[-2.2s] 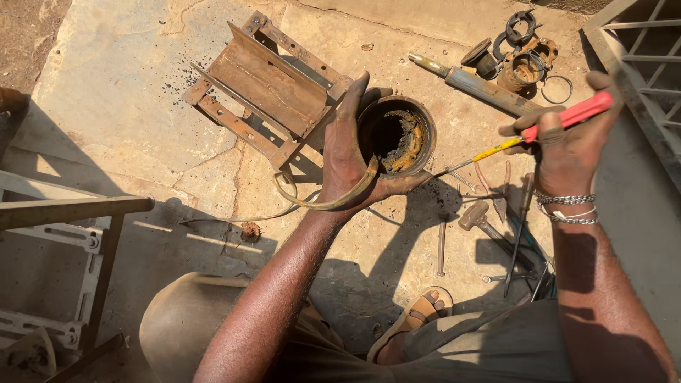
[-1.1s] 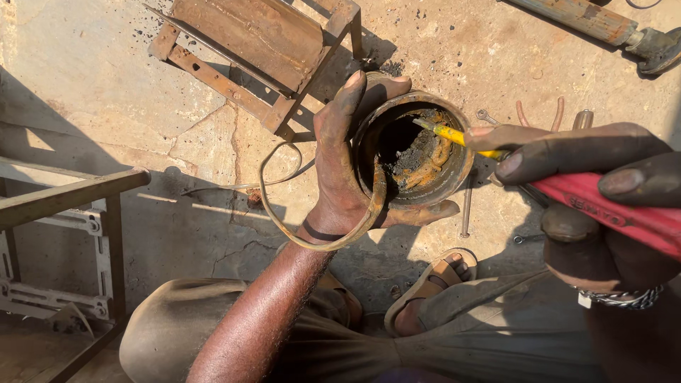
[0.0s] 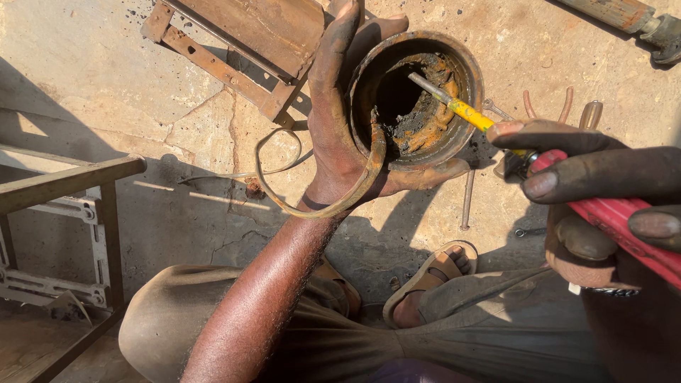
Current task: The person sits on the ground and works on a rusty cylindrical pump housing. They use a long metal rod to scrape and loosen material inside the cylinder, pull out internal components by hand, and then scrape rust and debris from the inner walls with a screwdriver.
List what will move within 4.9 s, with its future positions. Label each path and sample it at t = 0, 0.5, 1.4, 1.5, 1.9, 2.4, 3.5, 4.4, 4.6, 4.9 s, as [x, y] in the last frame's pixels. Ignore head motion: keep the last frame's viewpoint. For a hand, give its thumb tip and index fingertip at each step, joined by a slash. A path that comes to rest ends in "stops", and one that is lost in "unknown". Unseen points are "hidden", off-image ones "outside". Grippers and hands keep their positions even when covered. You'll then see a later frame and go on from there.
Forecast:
rusty cylindrical pump housing with cable: [414, 101] [414, 101] [408, 117] [406, 120] [406, 121] [405, 126] [403, 128] stops
red-handled screwdriver with yellow shaft: [537, 165] [562, 158] [568, 117] [568, 115] [549, 162] [541, 175] [527, 174] [545, 166] [536, 167] [536, 186]
left hand: [457, 174]/[347, 32] [450, 174]/[343, 37] [446, 191]/[344, 55] [443, 193]/[341, 56] [444, 198]/[339, 63] [441, 199]/[341, 64] [433, 176]/[338, 60] [438, 201]/[341, 69] [433, 202]/[343, 71] [432, 201]/[341, 78]
right hand: [582, 198]/[543, 129] [598, 200]/[541, 126] [635, 193]/[642, 193] [628, 185]/[640, 182] [583, 202]/[560, 181] [555, 197]/[545, 177] [579, 222]/[569, 223] [621, 226]/[630, 174] [609, 211]/[575, 190] [577, 232]/[580, 212]

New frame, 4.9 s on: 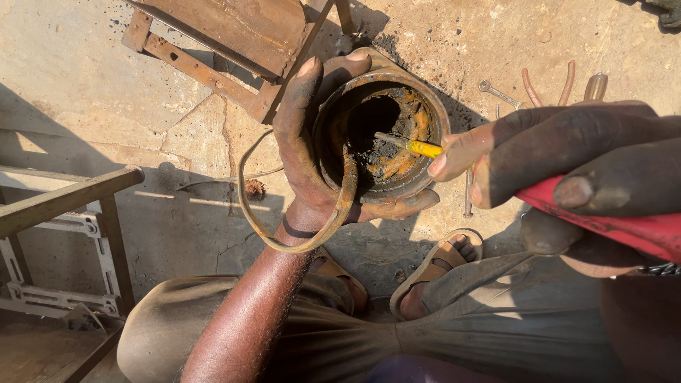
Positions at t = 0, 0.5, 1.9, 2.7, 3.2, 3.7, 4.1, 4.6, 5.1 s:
rusty cylindrical pump housing with cable: [380, 132] [385, 134] [368, 129] [391, 139] [394, 138] [392, 140] [388, 136] [391, 134] [394, 88]
red-handled screwdriver with yellow shaft: [521, 183] [535, 186] [563, 187] [548, 154] [603, 190] [517, 221] [563, 179] [656, 177] [547, 89]
left hand: [421, 199]/[310, 82] [440, 211]/[341, 91] [447, 225]/[351, 114] [459, 233]/[409, 131] [451, 230]/[416, 139] [452, 234]/[413, 127] [452, 231]/[406, 115] [455, 228]/[401, 124] [444, 162]/[347, 6]
right hand: [569, 228]/[566, 212] [568, 203]/[540, 190] [626, 247]/[618, 233] [630, 173]/[601, 180] [640, 219]/[634, 206] [536, 299]/[519, 263] [604, 236]/[590, 212] outside [543, 37]/[550, 41]

